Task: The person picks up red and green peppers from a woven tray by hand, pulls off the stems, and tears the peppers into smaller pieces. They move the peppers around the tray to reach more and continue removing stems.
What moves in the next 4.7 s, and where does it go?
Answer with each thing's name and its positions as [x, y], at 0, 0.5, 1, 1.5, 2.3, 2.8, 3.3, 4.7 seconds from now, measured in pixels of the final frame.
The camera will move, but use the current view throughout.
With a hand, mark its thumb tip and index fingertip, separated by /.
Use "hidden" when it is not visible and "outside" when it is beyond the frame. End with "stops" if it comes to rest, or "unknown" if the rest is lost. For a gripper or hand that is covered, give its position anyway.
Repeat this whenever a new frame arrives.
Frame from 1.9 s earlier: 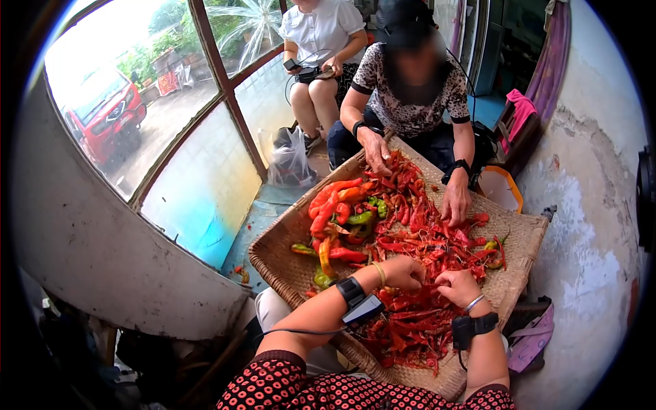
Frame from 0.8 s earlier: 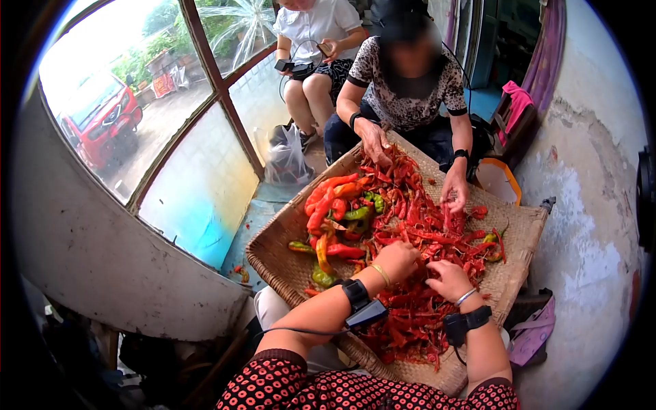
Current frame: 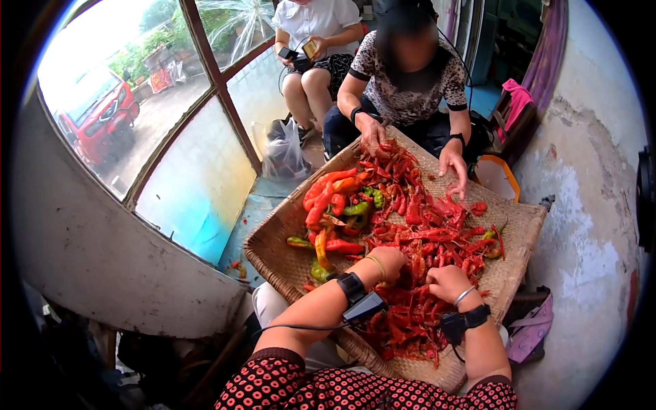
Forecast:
long dried red chili pepper: hidden [431, 276] [423, 263] hidden hidden hidden hidden hidden
slender bright red chili pepper: hidden hidden hidden hidden [407, 223] [420, 201] hidden hidden
dried red chili pepper: hidden hidden hidden hidden hidden [439, 263] [458, 256] hidden
left hand: [398, 275]/[402, 264] [427, 279]/[423, 278] [414, 231]/[413, 221] [402, 249]/[397, 241] [394, 239]/[393, 234] [416, 228]/[410, 205] [416, 277]/[414, 275] [403, 257]/[401, 253]
right hand: [432, 283]/[432, 280] [443, 254]/[443, 254] [435, 270]/[441, 278] [451, 249]/[455, 238] [454, 260]/[452, 251] [450, 261]/[445, 254] [466, 244]/[463, 242] [458, 250]/[453, 241]

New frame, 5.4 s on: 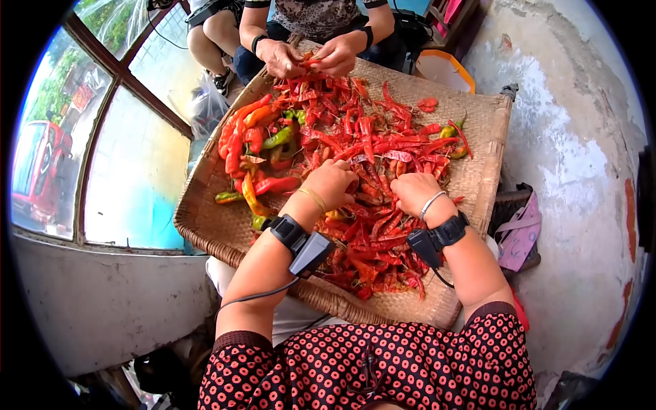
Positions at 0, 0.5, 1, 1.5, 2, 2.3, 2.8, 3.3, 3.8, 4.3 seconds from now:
left hand: [352, 193]/[355, 175] [337, 187]/[330, 183] [327, 199]/[321, 196] [357, 177]/[354, 175] [376, 207]/[371, 197] [370, 212]/[368, 200] [374, 207]/[368, 197] [376, 205]/[372, 195] [371, 199]/[370, 196] [348, 189]/[344, 176]
right hand: [403, 198]/[403, 190] [405, 150]/[408, 143] [356, 257]/[357, 249] [366, 220]/[373, 211] [375, 198]/[382, 198] [373, 198]/[377, 201] [384, 176]/[389, 183] [385, 172]/[380, 177] [394, 172]/[390, 173] [397, 180]/[395, 166]

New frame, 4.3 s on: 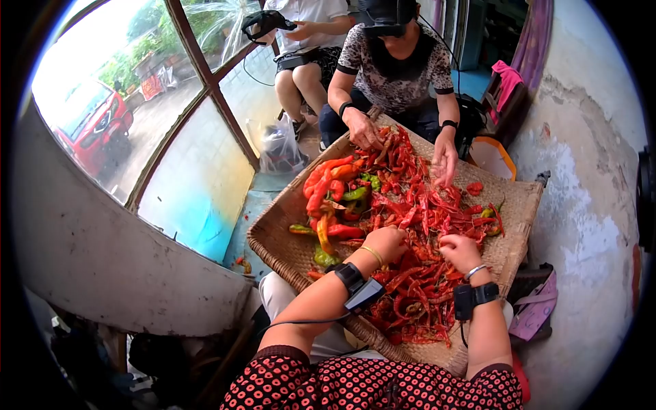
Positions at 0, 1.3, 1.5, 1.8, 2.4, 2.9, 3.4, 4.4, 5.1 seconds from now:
thin red chili pepper: hidden [437, 243] [433, 247] [433, 244] [457, 225] hidden hidden hidden hidden
left hand: [404, 246]/[402, 236] [430, 247]/[427, 244] [429, 259]/[425, 250] [428, 253]/[424, 249] [422, 246]/[418, 242] [412, 214]/[418, 219] [413, 234]/[408, 232] [407, 262]/[402, 253] [405, 263]/[403, 255]
right hand: [443, 246]/[443, 234] [445, 241]/[443, 237] [444, 241]/[442, 237] [446, 237]/[443, 233] [456, 231]/[459, 218] [414, 260]/[409, 252] [444, 228]/[442, 223] unknown

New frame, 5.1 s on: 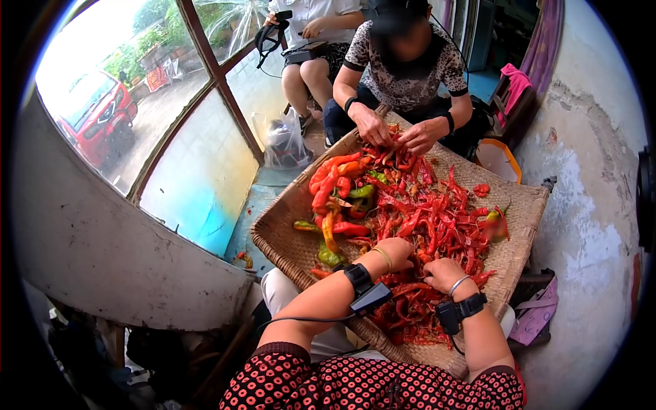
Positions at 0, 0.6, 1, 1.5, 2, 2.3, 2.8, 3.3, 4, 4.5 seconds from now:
left hand: [410, 263]/[408, 255] [423, 255]/[424, 245] [413, 270]/[415, 260] [409, 278]/[409, 272] [406, 279]/[406, 275] [405, 278]/[405, 273] [424, 244]/[423, 235] [422, 242]/[421, 235] [422, 220]/[421, 224] [427, 231]/[426, 236]
right hand: [426, 278]/[427, 271] [442, 250]/[439, 252] [469, 220]/[463, 216] [437, 269]/[439, 256] [437, 264]/[434, 260] [434, 267]/[431, 261] [444, 254]/[439, 249] [449, 245]/[446, 239] [449, 234]/[444, 227] [434, 246]/[435, 253]

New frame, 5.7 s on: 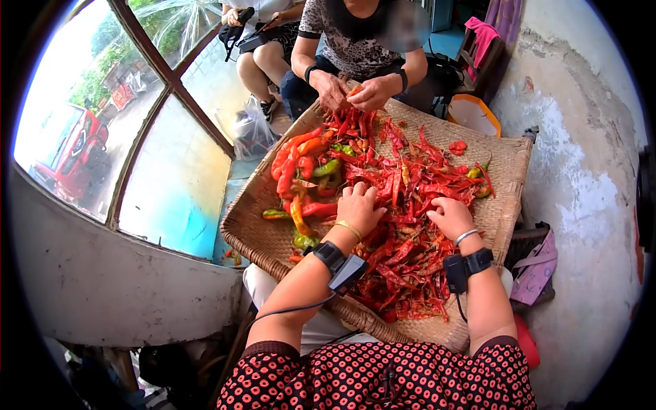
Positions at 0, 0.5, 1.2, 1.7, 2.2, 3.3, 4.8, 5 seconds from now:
long red chili pepper: hidden hidden hidden hidden hidden hidden [409, 211] [430, 190]
left hand: [383, 208]/[374, 187] [397, 234]/[399, 219] [399, 212]/[399, 203] [411, 245]/[413, 238] [391, 223]/[382, 216] [397, 219]/[390, 217] [404, 213]/[404, 207] [401, 208]/[401, 206]
right hand: [429, 212]/[435, 201] [420, 219]/[418, 200] [432, 224]/[433, 218] [425, 223]/[422, 225] [409, 249]/[404, 233] [427, 218]/[422, 213] [410, 224]/[409, 224] [431, 207]/[433, 210]

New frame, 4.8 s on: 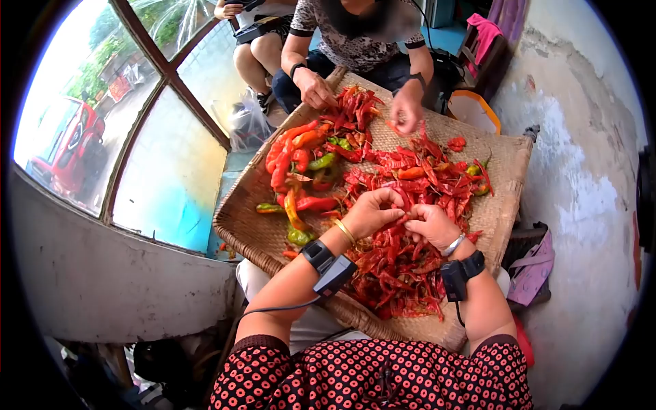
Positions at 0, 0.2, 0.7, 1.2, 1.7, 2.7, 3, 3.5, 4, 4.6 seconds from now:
long red chili pepper: [406, 208] [428, 187] hidden hidden hidden hidden hidden hidden hidden hidden
left hand: [401, 209]/[400, 203] [397, 204]/[398, 202] [391, 219]/[389, 212] [375, 242]/[372, 228] [377, 237]/[373, 223] [408, 227]/[401, 229] [399, 234]/[394, 228] [288, 93]/[264, 75] [383, 226]/[404, 213] [398, 183]/[389, 183]
right hand: [406, 221]/[406, 221] [429, 204]/[430, 207] [432, 213]/[436, 193] [441, 218]/[448, 205] [435, 214]/[436, 210] [416, 203]/[417, 193] [415, 213]/[417, 205] [407, 248]/[407, 230] [405, 240]/[396, 239] [428, 196]/[425, 187]

